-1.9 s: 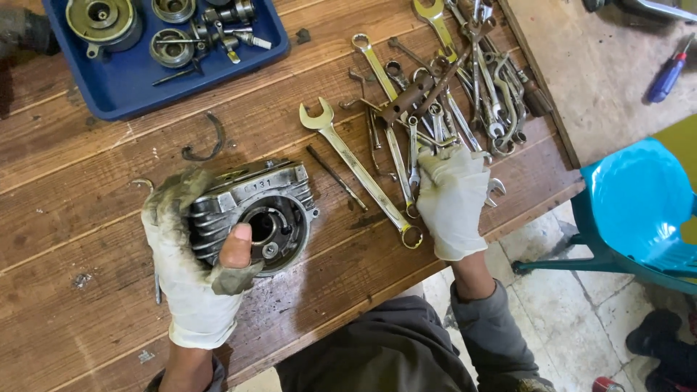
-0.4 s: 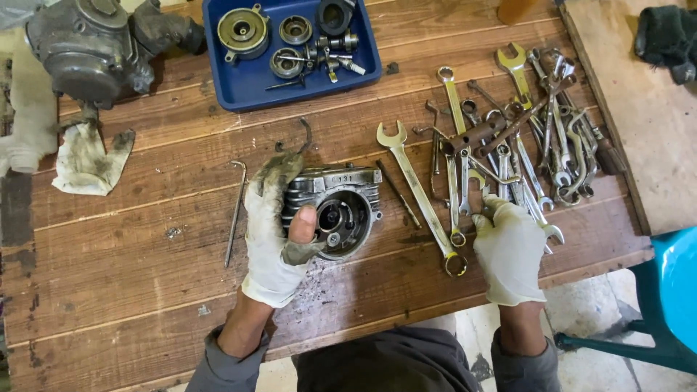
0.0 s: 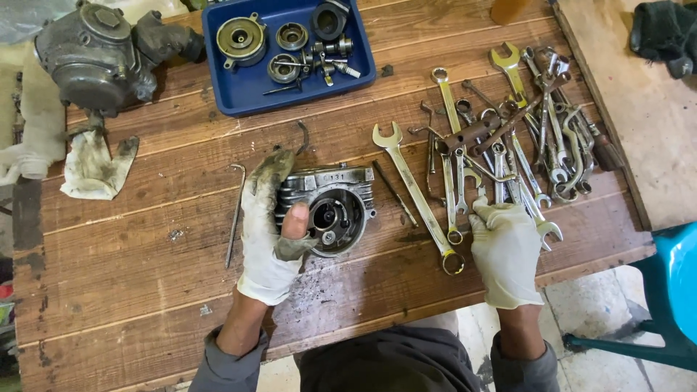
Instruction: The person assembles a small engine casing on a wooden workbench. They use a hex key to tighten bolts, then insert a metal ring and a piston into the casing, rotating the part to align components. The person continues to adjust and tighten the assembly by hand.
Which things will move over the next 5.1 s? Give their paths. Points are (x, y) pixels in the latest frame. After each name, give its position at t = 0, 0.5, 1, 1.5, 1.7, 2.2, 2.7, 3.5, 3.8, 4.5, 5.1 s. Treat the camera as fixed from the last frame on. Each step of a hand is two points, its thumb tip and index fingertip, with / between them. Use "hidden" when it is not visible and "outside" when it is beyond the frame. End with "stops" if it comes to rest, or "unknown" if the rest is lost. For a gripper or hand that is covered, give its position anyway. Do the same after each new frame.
finned metal engine casing: (327, 209) (326, 209) (324, 209) (305, 200) (305, 213) (330, 246) (334, 251) (338, 234) stops
small gray sandpaper piece: hidden (474, 205) (490, 211) (412, 224) (403, 222) (377, 240) (385, 243) (375, 219) (371, 224) stops
left hand: (304, 208)/(286, 163) (315, 208)/(281, 159) (366, 260)/(281, 219) (339, 237)/(292, 218) (331, 258)/(283, 219) (331, 301)/(334, 219) (353, 283)/(367, 219) (365, 274)/(331, 199) stops
right hand: (470, 217)/(475, 204) (473, 217)/(481, 210) (497, 223)/(490, 209) (413, 221)/(409, 204) (406, 223)/(403, 197) (386, 243)/(379, 235) (396, 249)/(389, 239) (381, 218)/(375, 207) (379, 224)/(376, 213) (379, 227)/(374, 217) (378, 224)/(378, 212)

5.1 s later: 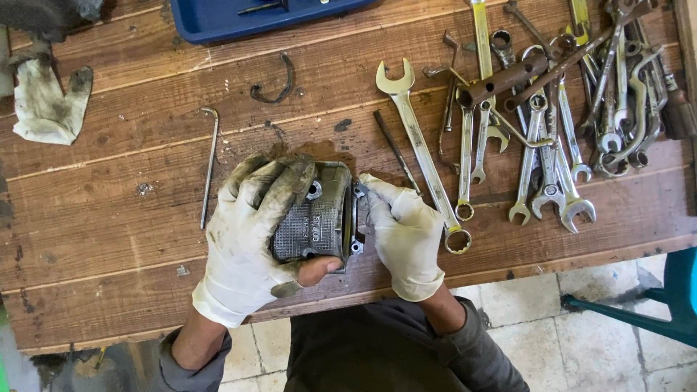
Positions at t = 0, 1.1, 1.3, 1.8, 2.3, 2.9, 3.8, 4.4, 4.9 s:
small gray sandpaper piece: (363, 195) (363, 195) (364, 197) (364, 196) (363, 198) (362, 205) (366, 227) (366, 250) (362, 205)
right hand: (370, 193)/(371, 179) (371, 191)/(368, 175) (372, 193)/(372, 179) (375, 191)/(369, 175) (373, 192)/(365, 176) (370, 201)/(365, 191) (378, 230)/(362, 219) (375, 251)/(369, 253) (371, 196)/(368, 184)

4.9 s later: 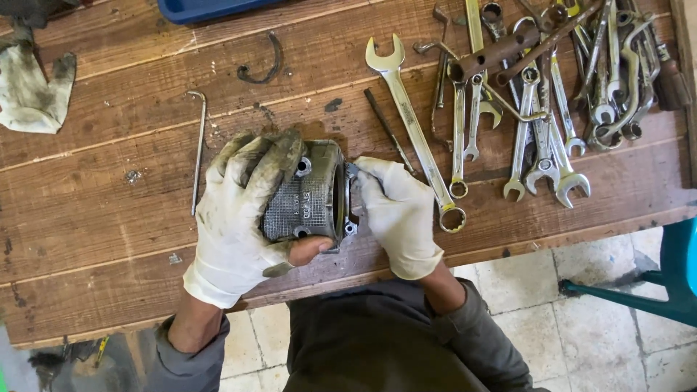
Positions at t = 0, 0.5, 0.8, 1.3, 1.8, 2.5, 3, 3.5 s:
small gray sandpaper piece: (355, 185) (375, 163) (354, 179) (348, 179) (356, 174) stops
right hand: (363, 176)/(360, 163) (383, 159)/(383, 136) (361, 167)/(357, 153) (356, 171)/(350, 158) (365, 176)/(363, 160) (363, 171)/(361, 158) stops

